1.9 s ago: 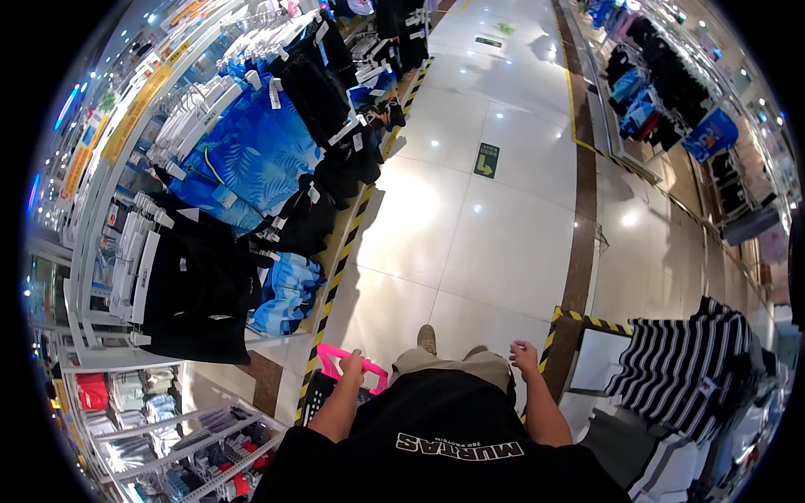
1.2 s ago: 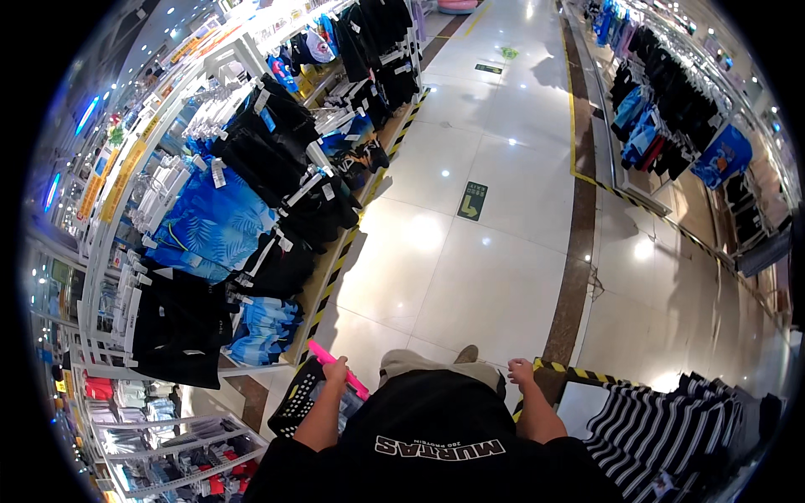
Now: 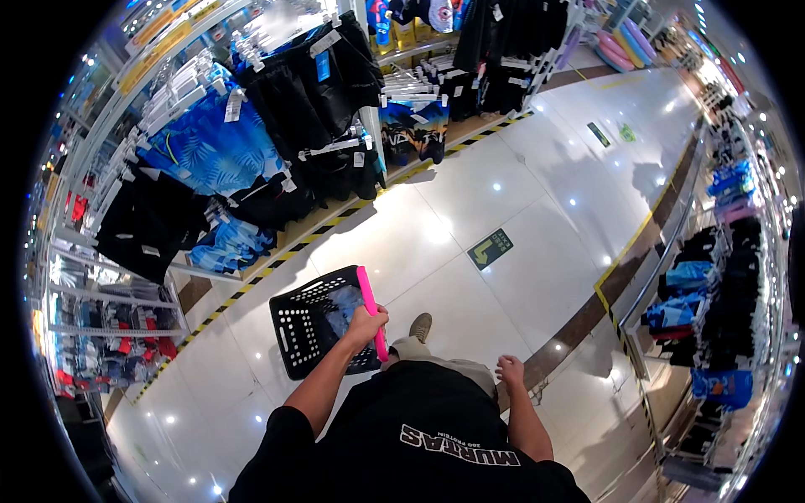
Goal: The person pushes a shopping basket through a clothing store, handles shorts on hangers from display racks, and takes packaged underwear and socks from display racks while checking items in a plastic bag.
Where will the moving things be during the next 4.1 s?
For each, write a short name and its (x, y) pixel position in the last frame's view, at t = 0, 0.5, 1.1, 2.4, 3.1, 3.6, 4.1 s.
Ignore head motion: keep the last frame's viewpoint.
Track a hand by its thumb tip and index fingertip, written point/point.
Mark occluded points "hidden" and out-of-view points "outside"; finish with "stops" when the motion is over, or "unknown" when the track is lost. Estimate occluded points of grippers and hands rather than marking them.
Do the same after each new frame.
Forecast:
black shopping basket with pink handle: (324, 322) (366, 327) (397, 314) (425, 220) (476, 182) (501, 149) (522, 120)
translucent plastic bag of sock packs: (345, 309) (390, 326) (419, 327) (416, 247) (459, 199) (489, 165) hidden
left hand: (385, 318)/(387, 316) (425, 339)/(415, 327) (399, 377)/(392, 381) (403, 246)/(399, 245) (434, 193)/(429, 191) (479, 170)/(476, 166) (525, 75)/(531, 76)
right hand: (499, 359)/(499, 358) (435, 315)/(414, 295) (420, 380)/(418, 368) (412, 270)/(426, 268) (435, 217)/(446, 220) (481, 188)/(491, 189) (514, 156)/(521, 157)

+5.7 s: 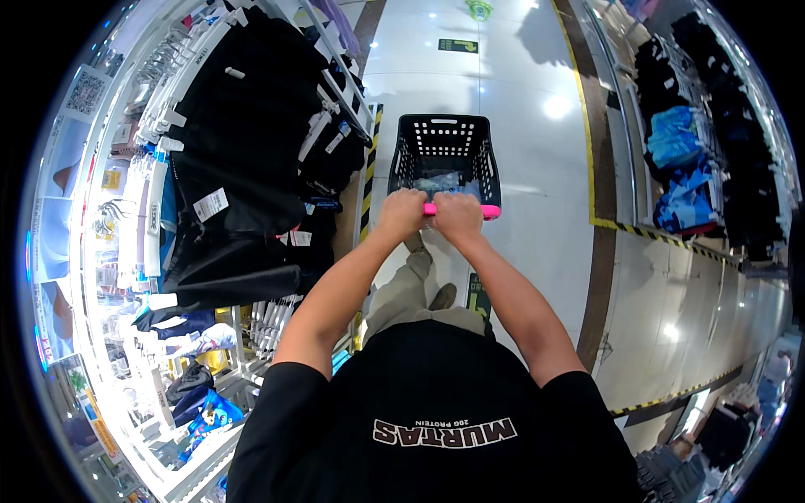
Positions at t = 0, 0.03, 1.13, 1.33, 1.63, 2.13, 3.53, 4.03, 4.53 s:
black shopping basket with pink handle: (444, 163) (443, 157) (420, 32) (419, 21) (411, 6) outside outside (274, 21) (244, 45)
translucent plastic bag of sock packs: (443, 184) (441, 177) (419, 46) (423, 32) (414, 15) (379, 6) outside (279, 19) (248, 43)
left hand: (424, 213)/(421, 209) (425, 207)/(421, 204) (417, 63)/(411, 61) (412, 47)/(405, 47) (411, 31)/(404, 29) (401, 6)/(395, 9) outside outside (294, 12)/(291, 16)
right hand: (436, 208)/(441, 207) (438, 203)/(442, 203) (424, 57)/(427, 55) (417, 44)/(420, 40) (417, 22)/(419, 20) (406, 3)/(407, 2) outside outside (289, 14)/(287, 14)

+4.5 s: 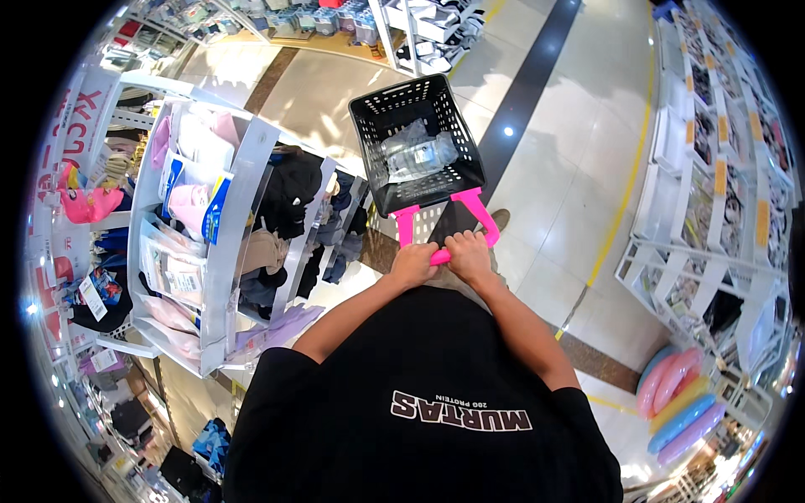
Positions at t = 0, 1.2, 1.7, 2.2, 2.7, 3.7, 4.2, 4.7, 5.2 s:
black shopping basket with pink handle: (415, 145) (361, 71) (314, 37) (301, 26) (242, 37) (191, 47) (178, 51) (162, 62) (166, 53)
translucent plastic bag of sock packs: (418, 153) (369, 97) hidden hidden hidden (220, 62) (204, 63) (188, 70) (191, 63)
left hand: (437, 265)/(433, 256) (442, 123)/(435, 121) (347, 61)/(342, 68) (299, 52)/(290, 51) (258, 48)/(252, 52) (198, 58)/(196, 60) (182, 61)/(182, 62) (171, 62)/(170, 63) (164, 68)/(163, 69)
right hand: (450, 253)/(453, 250) (446, 110)/(445, 105) (353, 57)/(349, 52) (299, 51)/(299, 49) (258, 47)/(262, 46) (200, 53)/(203, 52) (185, 55)/(187, 55) (173, 57)/(175, 56) (166, 64)/(170, 63)

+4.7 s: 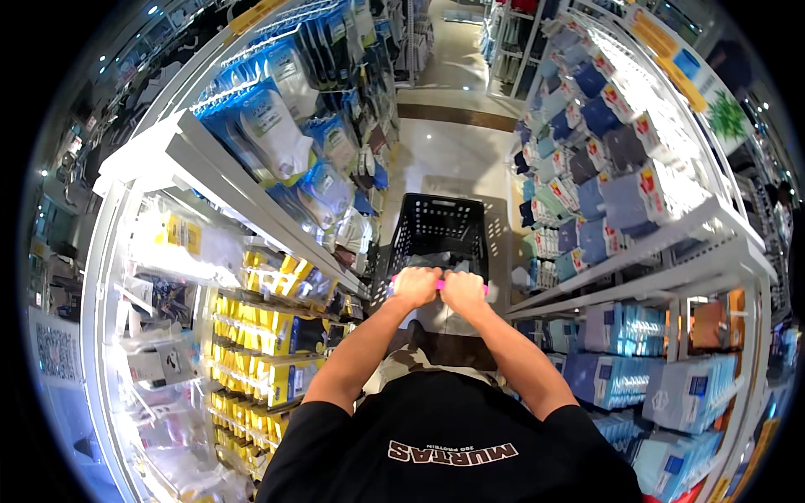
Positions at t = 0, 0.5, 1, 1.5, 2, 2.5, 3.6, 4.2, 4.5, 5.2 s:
black shopping basket with pink handle: (439, 239) (456, 218) (450, 235) (444, 240) (448, 211) (460, 175) (460, 122) (470, 107) stops
translucent plastic bag of sock packs: (440, 262) (458, 244) (445, 257) (436, 257) (450, 235) (458, 198) (454, 138) (463, 141) (458, 155) (465, 124)
left hand: (435, 285)/(433, 281) (426, 252)/(425, 246) (429, 286)/(431, 275) (433, 267)/(423, 273) (435, 224)/(426, 232) (436, 166)/(430, 177) (467, 112)/(461, 118) (447, 99)/(445, 99) stops
right hand: (446, 284)/(451, 283) (435, 253)/(440, 256) (434, 288)/(439, 283) (433, 301)/(438, 290) (440, 255)/(443, 246) (449, 194)/(455, 191) (476, 127)/(482, 125) (481, 151)/(487, 156) (473, 169)/(484, 173) (461, 130)/(460, 131)

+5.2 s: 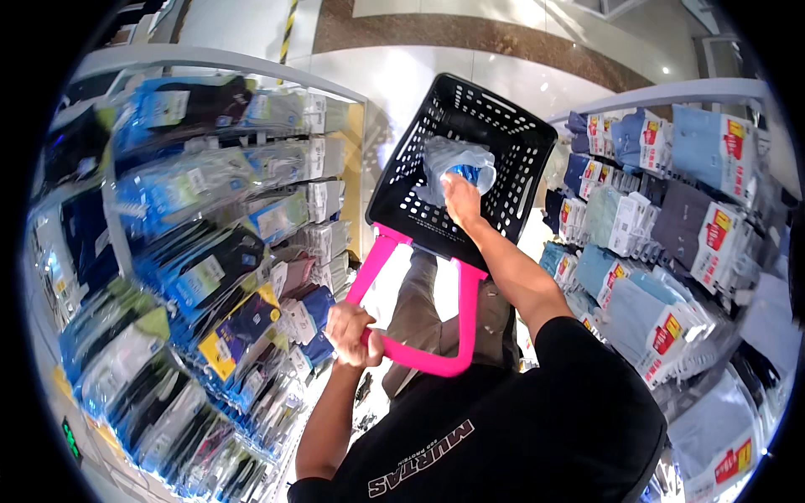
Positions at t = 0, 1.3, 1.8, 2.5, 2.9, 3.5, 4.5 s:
black shopping basket with pink handle: (462, 172) (478, 159) stops
translucent plastic bag of sock packs: (457, 170) (208, 315) (276, 339) (326, 316) (310, 322) (294, 271) (308, 303)
left hand: (377, 331)/(372, 320) (391, 274)/(388, 253) (262, 321)/(295, 307) (316, 314)/(319, 311) (293, 330)/(300, 332) (323, 330)/(327, 315) (273, 345)/(280, 339)
right hand: (448, 183)/(446, 179) (150, 335)/(151, 307) (326, 380)/(313, 380) (384, 349)/(379, 348) (334, 271)/(329, 253) (319, 264)/(339, 264) (299, 278)/(287, 270)

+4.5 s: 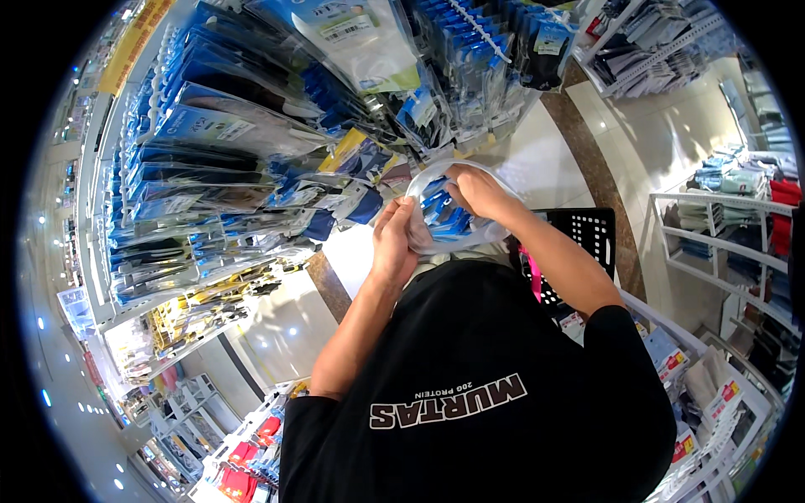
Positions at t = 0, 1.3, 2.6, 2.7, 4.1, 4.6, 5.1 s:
translucent plastic bag of sock packs: (453, 209) (488, 204) (479, 219) (481, 222) (474, 228) (471, 226) (464, 222)
gray sock pack with blue header: hidden (509, 199) (494, 218) (499, 221) outside outside hidden
left hand: (409, 200)/(416, 203) (451, 222)/(452, 223) (436, 224)/(437, 225) (437, 225)/(437, 226) (426, 232)/(426, 233) (425, 233)/(426, 237) (418, 234)/(419, 237)
right hand: (450, 187)/(444, 174) (534, 195)/(556, 173) (514, 235)/(506, 231) (516, 231)/(509, 227) outside outside (464, 128)/(458, 129)

